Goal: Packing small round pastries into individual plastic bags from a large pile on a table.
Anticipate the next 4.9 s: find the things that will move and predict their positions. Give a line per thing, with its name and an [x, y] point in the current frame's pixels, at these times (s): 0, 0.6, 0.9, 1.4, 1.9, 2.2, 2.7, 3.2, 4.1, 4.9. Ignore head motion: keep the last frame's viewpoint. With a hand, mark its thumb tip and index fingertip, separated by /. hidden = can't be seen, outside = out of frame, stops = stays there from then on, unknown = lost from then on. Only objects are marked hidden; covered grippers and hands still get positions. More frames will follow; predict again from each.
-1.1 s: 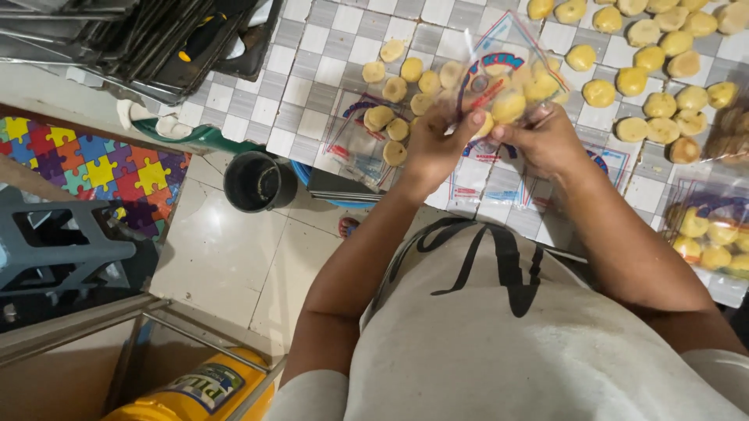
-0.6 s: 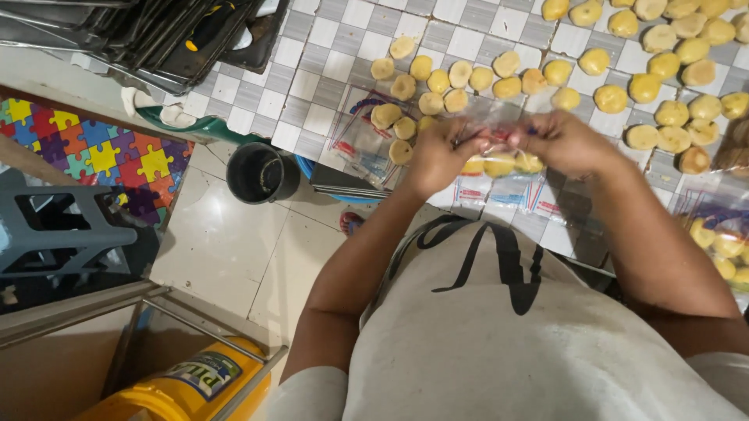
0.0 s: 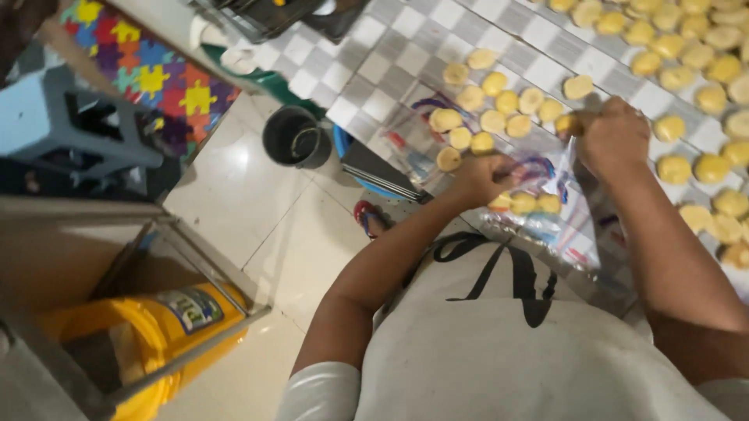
clear printed plastic bag of pastries: [529, 187] [530, 192] [527, 197] [525, 196] [527, 194] [525, 193] [522, 194] [524, 189] [523, 195] [515, 197]
small round yellow pastry: [569, 125] [565, 147] [545, 166] [540, 178] [539, 180] [538, 179] [535, 182] [547, 176] [548, 177] [541, 198]
small round yellow pastry: [550, 111] [550, 111] [550, 111] [550, 109] [556, 117] [552, 111] [534, 167] [518, 182] [523, 189] [515, 195]
small round pale pastry: [518, 126] [518, 126] [518, 126] [518, 126] [518, 126] [518, 126] [518, 126] [520, 130] hidden [491, 193]
left hand: [520, 179]/[517, 177] [518, 178]/[511, 178] [527, 169]/[517, 184] [525, 160]/[536, 164] [523, 156]/[536, 163] [523, 158]/[533, 172] [524, 150]/[520, 155] [508, 189]/[530, 160] [514, 193]/[530, 138] [497, 183]/[496, 173]
right hand: [589, 138]/[567, 129] [568, 150]/[555, 138] [547, 169]/[532, 169] [548, 115]/[557, 108] [578, 119]/[572, 115] [549, 118]/[550, 104] [541, 177]/[535, 162] [527, 139]/[514, 124] [532, 162]/[525, 165] [531, 183]/[532, 180]

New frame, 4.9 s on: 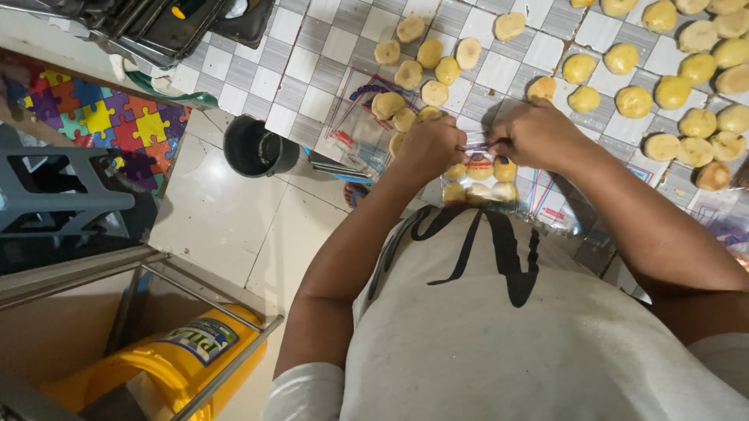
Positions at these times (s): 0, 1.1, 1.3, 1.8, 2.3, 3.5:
clear printed plastic bag of pastries: [480, 170] [494, 132] [506, 162] [511, 184] [690, 272] outside
left hand: [461, 157]/[457, 147] [484, 135]/[485, 126] [485, 189]/[487, 183] [487, 204]/[482, 201] [676, 247]/[663, 244] outside/[739, 252]
right hand: [492, 154]/[492, 150] [524, 142]/[511, 125] [529, 207]/[504, 193] [510, 218]/[500, 188] [746, 254]/[746, 244] outside

